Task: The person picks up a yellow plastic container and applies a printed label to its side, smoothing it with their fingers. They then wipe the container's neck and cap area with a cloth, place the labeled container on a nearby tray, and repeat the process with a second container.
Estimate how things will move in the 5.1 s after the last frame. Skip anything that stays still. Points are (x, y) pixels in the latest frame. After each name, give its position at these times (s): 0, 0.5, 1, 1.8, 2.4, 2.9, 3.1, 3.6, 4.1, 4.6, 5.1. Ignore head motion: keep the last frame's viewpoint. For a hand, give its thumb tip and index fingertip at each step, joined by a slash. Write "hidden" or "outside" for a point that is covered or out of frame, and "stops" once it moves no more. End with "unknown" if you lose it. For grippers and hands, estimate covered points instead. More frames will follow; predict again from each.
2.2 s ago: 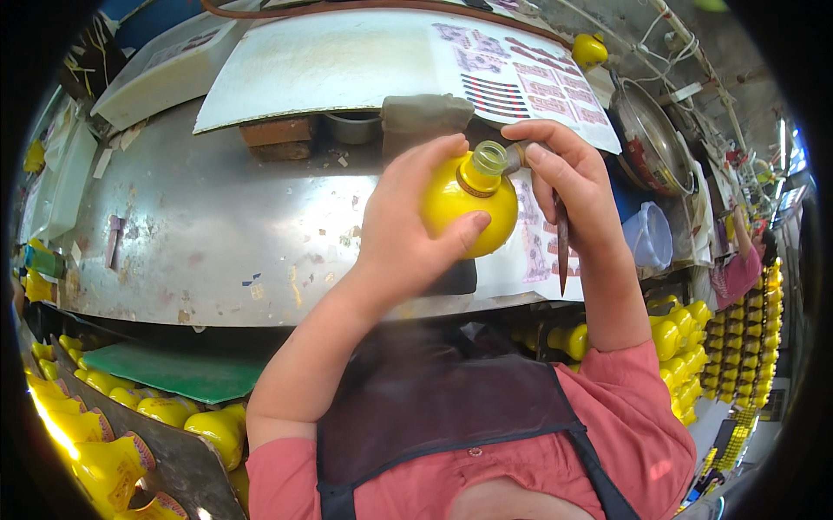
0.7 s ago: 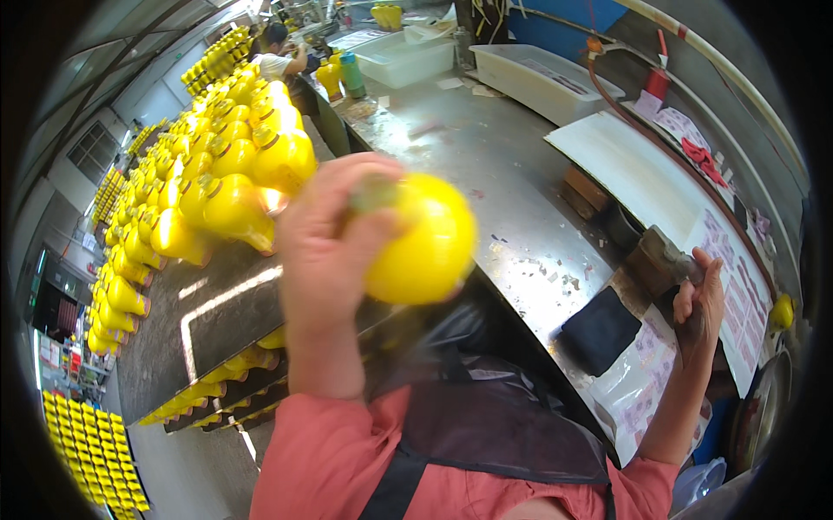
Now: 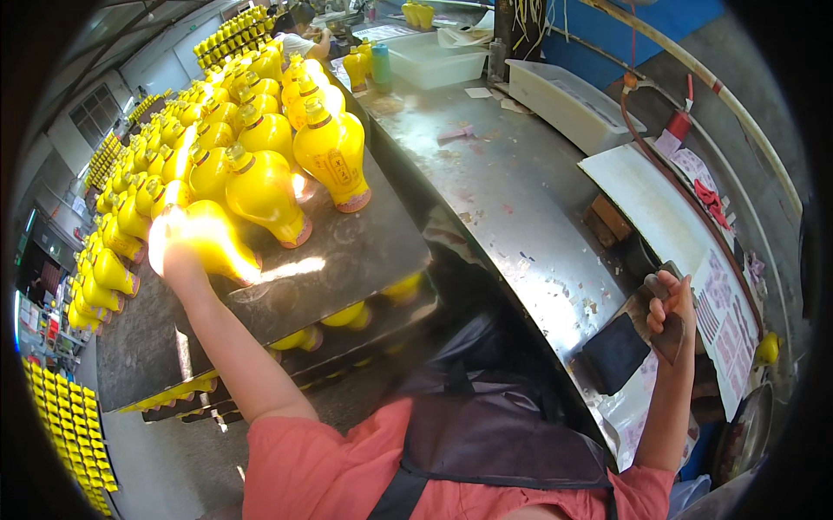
yellow vase-shaped bottle: hidden hidden (697, 516) outside outside (689, 324) (670, 311) (667, 309) (655, 312) stops
brown scraper with small wiping cloth: (668, 330) (647, 356) (652, 401) outside outside (660, 402) (628, 381) (618, 385) (602, 502) (578, 513) (594, 510)
left hand: (172, 211)/(176, 210) (167, 212)/(168, 205) (447, 143)/(398, 100) (694, 304)/(698, 308) (662, 389)/(686, 381) (668, 338)/(669, 279) (649, 324)/(647, 279) (640, 324)/(641, 283) (636, 323)/(641, 299) (634, 328)/(638, 288) (630, 330)/(633, 296)
right hand: (690, 273)/(660, 271) (668, 289)/(635, 299) (680, 338)/(658, 340) unknown

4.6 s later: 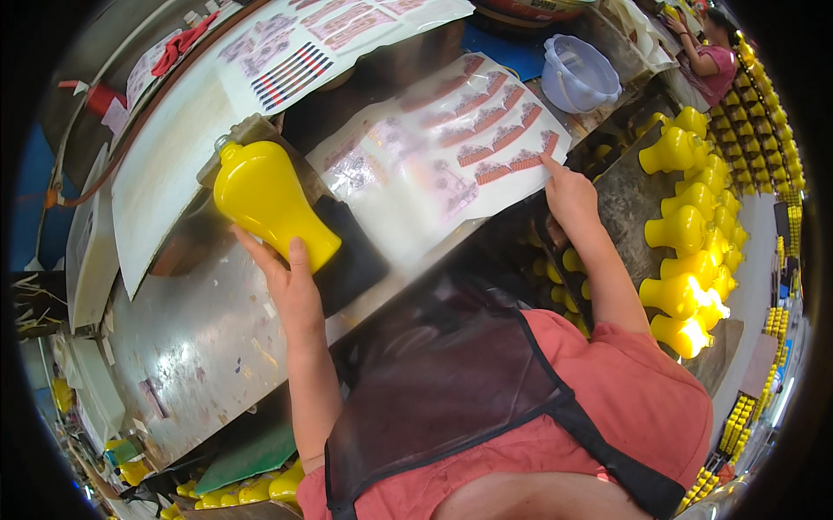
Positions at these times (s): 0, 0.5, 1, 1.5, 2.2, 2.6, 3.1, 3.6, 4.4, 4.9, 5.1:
brown scraper with small wiping cloth: (556, 231) (554, 201) (556, 221) (576, 239) (490, 258) (430, 275) (420, 271) (402, 278) (389, 263) (402, 266) (399, 270)
red patterned decal strip: (518, 161) (518, 161) (525, 172) (512, 189) (409, 230) (333, 242) (330, 247) (329, 252) stops
left hand: (294, 238)/(244, 222) (297, 242)/(257, 224) (299, 246)/(262, 226) (355, 265)/(317, 234) (382, 270)/(367, 260) (296, 278)/(281, 260) (293, 282)/(272, 260) (276, 276)/(251, 257) (315, 256)/(278, 226) (316, 256)/(271, 229) (318, 254)/(271, 224)
right hand: (553, 176)/(546, 157) (544, 155)/(542, 170) (548, 168)/(556, 178) (528, 174)/(528, 174) (441, 186)/(443, 183) (366, 216)/(373, 210) (357, 218)/(364, 225) (349, 226)/(360, 242) (320, 238)/(308, 168) (337, 246)/(316, 173) (333, 253)/(316, 175)

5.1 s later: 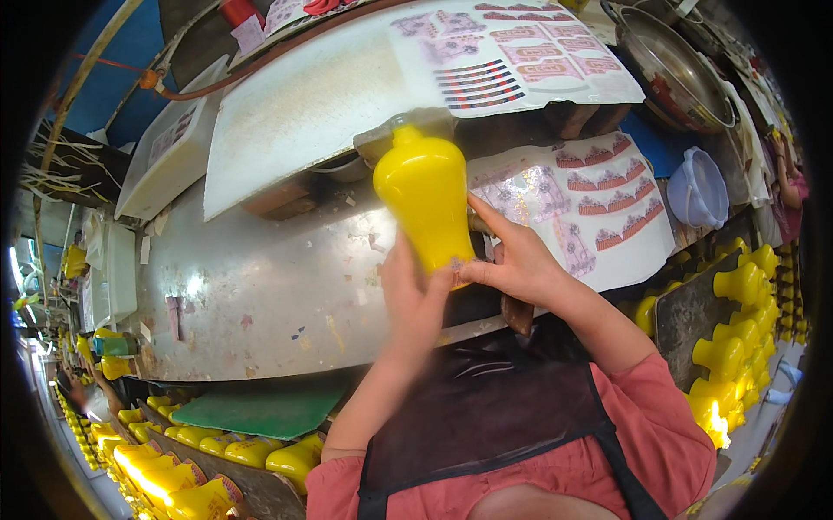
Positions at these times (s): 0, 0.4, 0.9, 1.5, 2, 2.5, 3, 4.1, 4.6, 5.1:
brown scraper with small wiping cloth: (517, 312) (522, 303) (514, 309) (512, 308) (514, 306) (515, 305) (474, 262) (496, 296) (513, 250) (458, 283)
left hand: (449, 267)/(408, 217) (426, 258)/(404, 217) (437, 260)/(401, 218) (435, 262)/(404, 216) (441, 266)/(407, 220) (438, 262)/(405, 218) (434, 265)/(402, 215) (440, 250)/(402, 211) (443, 254)/(406, 213) (442, 257)/(409, 206)
right hand: (464, 272)/(470, 191) (474, 250)/(471, 189) (466, 258)/(471, 194) (469, 259)/(471, 195) (469, 259)/(471, 197) (472, 258)/(472, 195) (482, 244)/(475, 228) (460, 251)/(468, 197) (497, 220)/(487, 203) (475, 284)/(461, 290)

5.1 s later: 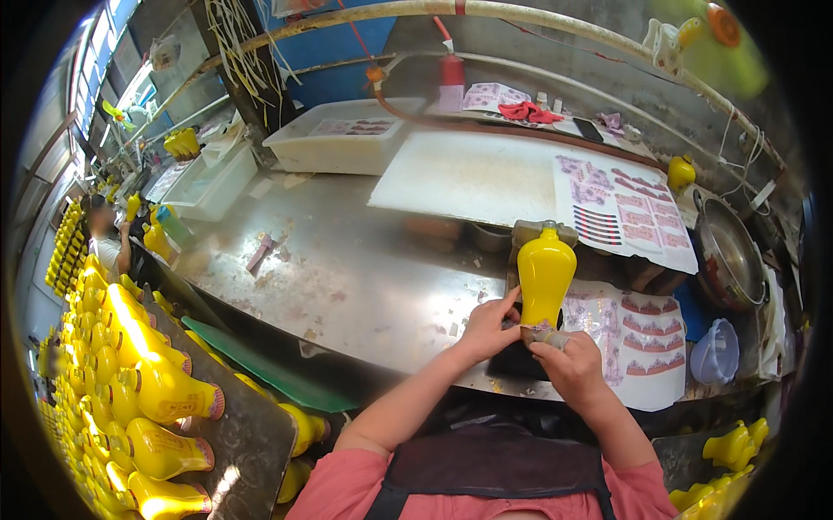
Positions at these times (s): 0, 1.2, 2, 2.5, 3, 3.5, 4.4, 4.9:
brown scraper with small wiping cloth: (540, 338) (537, 340) (550, 308) (554, 163) (528, 251) (534, 257) hidden hidden
white printed decal sheet: (351, 127) (351, 127) (351, 127) (351, 127) (351, 127) (351, 127) (351, 156) (358, 157)
left hand: (524, 329)/(518, 284) (517, 355)/(515, 318) (516, 362)/(514, 321) (434, 201)/(423, 174) (396, 156)/(383, 160) (341, 123)/(350, 135) (366, 176)/(358, 177) (358, 183)/(349, 181)
right hand: (548, 345)/(542, 341) (537, 351)/(536, 343) (549, 320)/(552, 304) (554, 151)/(549, 154) (515, 240)/(533, 235) (519, 251)/(538, 240) (522, 252)/(544, 243) (519, 246)/(538, 241)

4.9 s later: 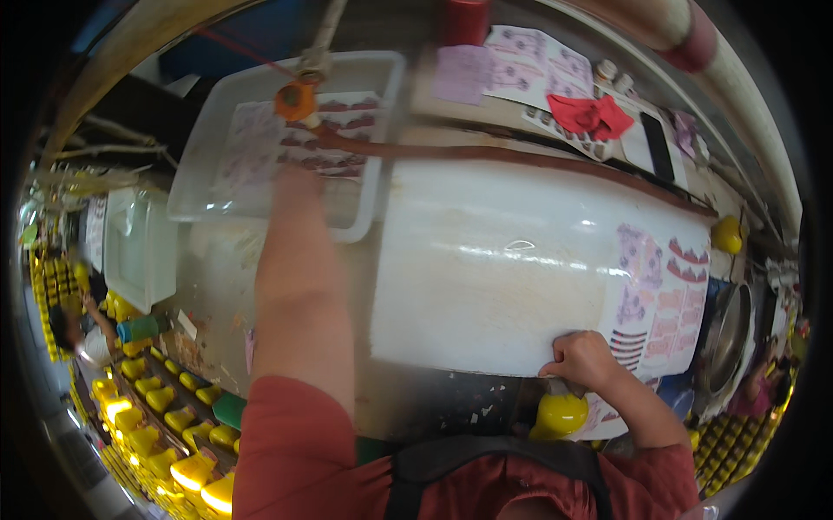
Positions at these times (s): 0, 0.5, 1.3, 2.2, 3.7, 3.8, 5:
white printed decal sheet: (302, 140) (278, 139) (262, 166) (248, 242) (495, 308) (495, 307) (490, 288)
left hand: (314, 180)/(301, 173) (291, 166)/(279, 164) (236, 159)/(241, 159) (180, 303)/(173, 280) (410, 356)/(410, 351) (409, 355)/(409, 350) (525, 439)/(531, 432)
right hand: (543, 373)/(564, 361) (534, 373)/(551, 361) (535, 370)/(553, 359) (529, 350)/(543, 339) (590, 332)/(574, 318) (588, 333)/(574, 319) (544, 421)/(545, 417)

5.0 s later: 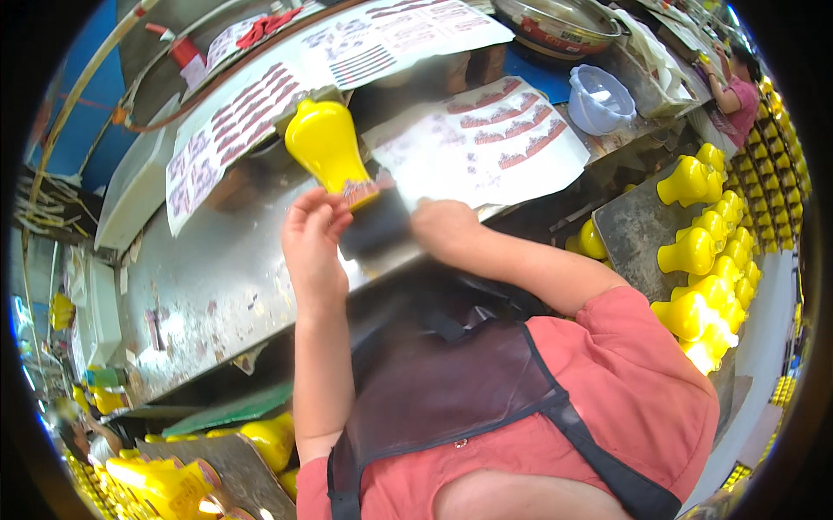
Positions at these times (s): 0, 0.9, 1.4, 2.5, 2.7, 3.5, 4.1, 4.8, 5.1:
brown scraper with small wiping cloth: hidden (485, 223) (496, 219) (559, 225) (581, 208) (527, 93) (315, 79) (359, 91) (359, 90)
white printed decal sheet: (475, 149) (471, 142) (470, 146) (468, 143) (459, 162) (316, 83) (227, 132) (240, 142) (241, 141)
white printed decal sheet: (232, 136) (232, 136) (232, 136) (232, 136) (232, 136) (232, 136) (232, 136) (232, 136) (208, 212)
left hand: (323, 206)/(322, 192) (409, 151)/(427, 155) (394, 154)/(419, 153) (429, 151)/(423, 126) (410, 160)/(402, 130) (183, 148)/(184, 115) (163, 186)/(163, 168) (167, 190)/(172, 193) (173, 195)/(179, 189)
right hand: (428, 229)/(429, 227) (446, 196)/(446, 186) (464, 180)/(465, 192) (562, 172)/(522, 181) (592, 162)/(563, 166) (478, 40)/(465, 42) (285, 72)/(284, 76) (312, 88)/(339, 81) (313, 86)/(330, 84)

